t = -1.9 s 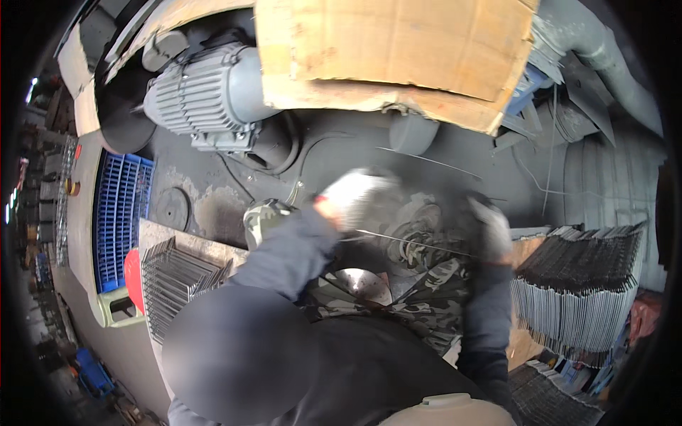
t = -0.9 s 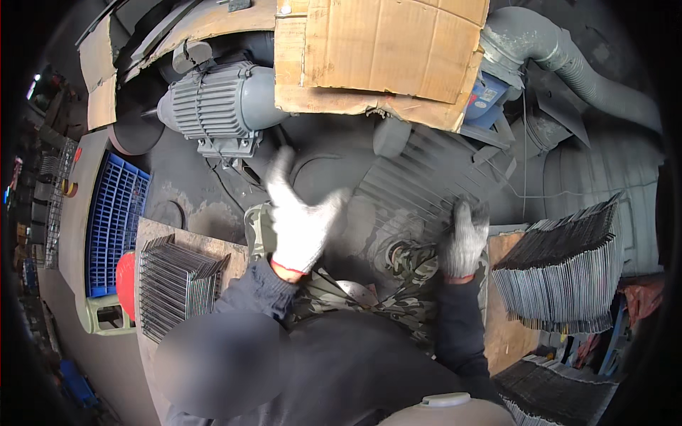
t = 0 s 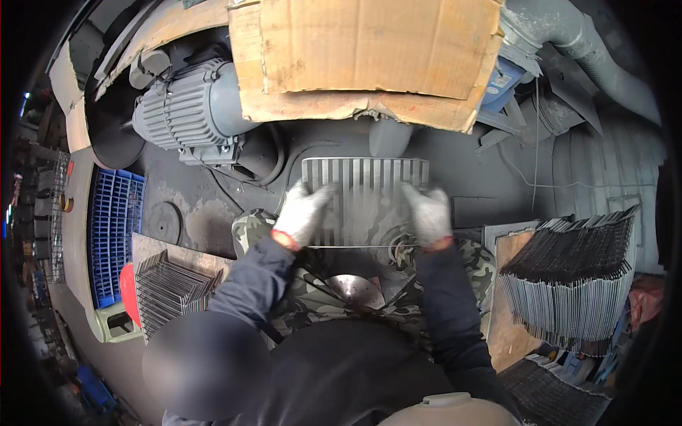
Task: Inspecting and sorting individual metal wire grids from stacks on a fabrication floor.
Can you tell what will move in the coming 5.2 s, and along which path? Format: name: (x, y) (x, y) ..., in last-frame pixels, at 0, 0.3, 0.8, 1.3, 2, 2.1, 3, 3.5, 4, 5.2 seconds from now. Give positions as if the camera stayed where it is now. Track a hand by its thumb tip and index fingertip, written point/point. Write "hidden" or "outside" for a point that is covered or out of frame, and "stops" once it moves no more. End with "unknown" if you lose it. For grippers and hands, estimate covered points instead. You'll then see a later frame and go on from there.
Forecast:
metal wire grid: (365, 202) (413, 202) (393, 203) (399, 204) (351, 195) (345, 192) (630, 314) (623, 283) hidden hidden
metal wire grid: hidden hidden hidden hidden hidden hidden hidden hidden (175, 288) (414, 207)
left hand: (340, 186)/(336, 185) (388, 181)/(380, 179) (362, 185)/(357, 185) (375, 183)/(367, 185) (309, 180)/(315, 183) (309, 173)/(315, 178) (172, 274)/(176, 254) (129, 300)/(129, 289) (108, 300)/(103, 284) (373, 192)/(364, 183)
right hand: (413, 188)/(415, 194) (455, 185)/(452, 182) (435, 186)/(433, 189) (443, 185)/(438, 182) (399, 179)/(393, 183) (399, 179)/(394, 184) unknown

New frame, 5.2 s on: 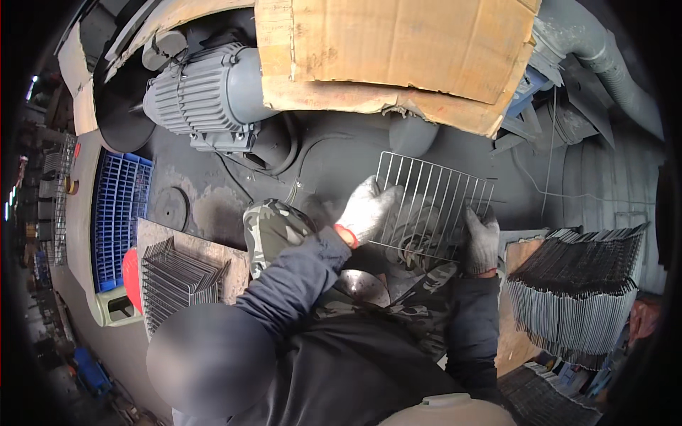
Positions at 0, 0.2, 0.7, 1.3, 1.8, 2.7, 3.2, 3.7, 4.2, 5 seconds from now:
metal wire grid: (430, 208) (374, 200) (398, 202) (401, 202) (440, 215) (409, 237) (406, 210) (418, 201) (426, 206) (370, 188)
left hand: (390, 189)/(381, 179) (340, 186)/(335, 190) (361, 188)/(353, 192) (360, 185)/(360, 188) (412, 189)/(413, 193) (370, 237)/(362, 210) (367, 208)/(364, 204) (384, 181)/(378, 178) (399, 181)/(392, 179) (324, 171)/(332, 176)
right hand: (462, 206)/(460, 196) (418, 192)/(416, 191) (434, 194)/(432, 199) (445, 195)/(439, 195) (486, 216)/(479, 210) (433, 242)/(443, 220) (478, 232)/(488, 218) (458, 194)/(453, 190) (467, 197)/(463, 192) (424, 179)/(412, 180)

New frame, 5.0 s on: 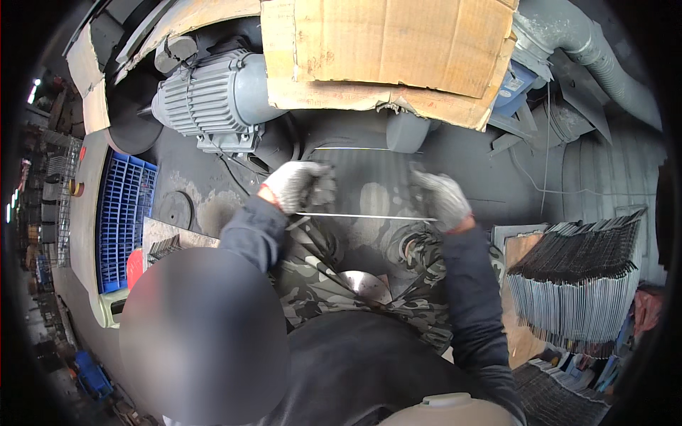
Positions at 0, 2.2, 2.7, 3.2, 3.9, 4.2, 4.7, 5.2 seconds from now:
metal wire grid: (369, 184) (627, 277) hidden hidden hidden hidden hidden hidden
metal wire grid: hidden (148, 282) (370, 228) (425, 196) (402, 195) (414, 198) (396, 198) (368, 194)
left hand: (325, 169)/(332, 173) (103, 282)/(97, 269) (348, 200)/(360, 172) (397, 181)/(390, 179) (372, 174)/(367, 176) (388, 179)/(382, 179) (367, 182)/(361, 185) (330, 174)/(335, 180)
right hand: (419, 173)/(409, 176) (625, 279)/(633, 271) (410, 213)/(428, 182) (463, 190)/(462, 185) (442, 183)/(441, 188) (454, 186)/(453, 188) (437, 187)/(438, 193) (414, 190)/(409, 180)

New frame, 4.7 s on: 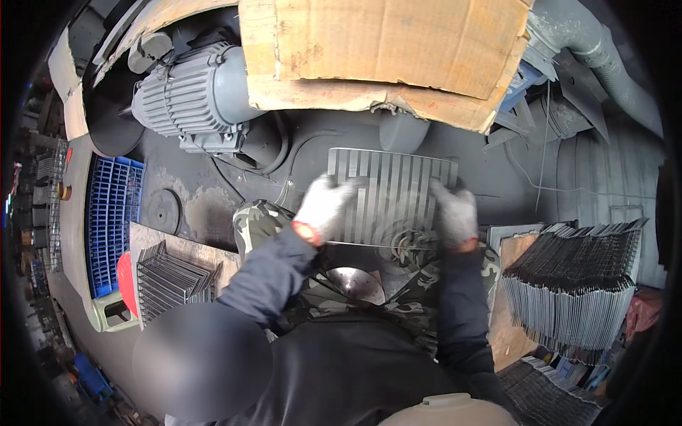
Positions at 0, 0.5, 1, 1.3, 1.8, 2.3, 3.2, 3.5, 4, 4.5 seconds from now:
metal wire grid: (390, 199) (360, 195) (389, 194) (382, 191) (347, 196) (392, 246) (410, 201) (379, 197) (357, 200) (370, 188)
left hand: (358, 184)/(352, 185) (319, 176)/(324, 181) (354, 176)/(361, 177) (348, 168)/(355, 174) (299, 188)/(307, 187) (364, 259)/(372, 236) (384, 177)/(374, 172) (348, 172)/(345, 168) (324, 177)/(322, 176) (324, 165)/(330, 171)
right hand: (434, 187)/(434, 193) (409, 190)/(403, 180) (451, 184)/(439, 177) (439, 184)/(430, 169) (396, 181)/(390, 191) (406, 257)/(413, 227) (451, 195)/(449, 188) (422, 190)/(422, 194) (401, 181)/(398, 187) (425, 184)/(415, 184)

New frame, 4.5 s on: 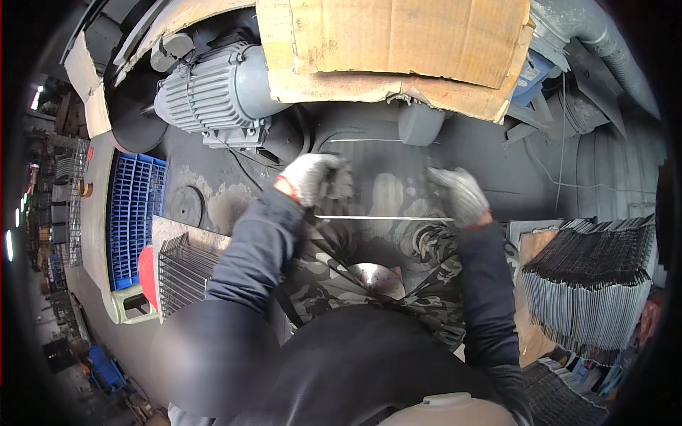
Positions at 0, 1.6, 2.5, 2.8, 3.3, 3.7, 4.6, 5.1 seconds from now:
metal wire grid: (386, 180) (637, 300) hidden hidden hidden hidden hidden hidden
metal wire grid: hidden hidden (194, 267) (242, 218) (411, 192) (403, 191) (415, 191) (403, 185)
left hand: (341, 159)/(347, 165) (142, 282)/(142, 275) (128, 226)/(120, 195) (214, 198)/(218, 171) (370, 170)/(357, 152) (368, 170)/(363, 171) (382, 170)/(378, 169) (370, 177)/(368, 175)

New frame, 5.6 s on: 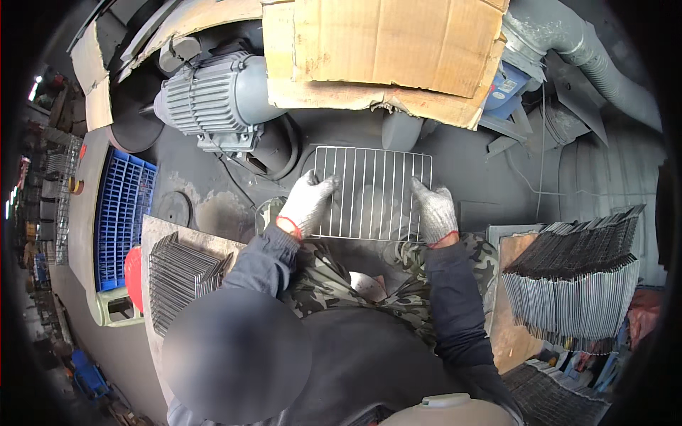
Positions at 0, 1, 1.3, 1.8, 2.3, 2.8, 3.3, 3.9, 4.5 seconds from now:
metal wire grid: (372, 194) (360, 196) (423, 199) (385, 186) (446, 228) (417, 197) (416, 198) (416, 197) (406, 197)
left hand: (341, 178)/(339, 181) (338, 180)/(333, 181) (392, 178)/(393, 185) (352, 168)/(355, 176) (432, 220)/(427, 199) (372, 191)/(363, 180) (393, 175)/(387, 171) (396, 171)/(389, 168) (384, 173)/(374, 175)
right hand: (414, 184)/(421, 193) (411, 180)/(410, 185) (470, 189)/(462, 185) (436, 178)/(428, 179) (480, 241)/(520, 207) (446, 231)/(452, 220) (455, 197)/(451, 195) (453, 194)/(449, 193) (445, 190)/(443, 197)

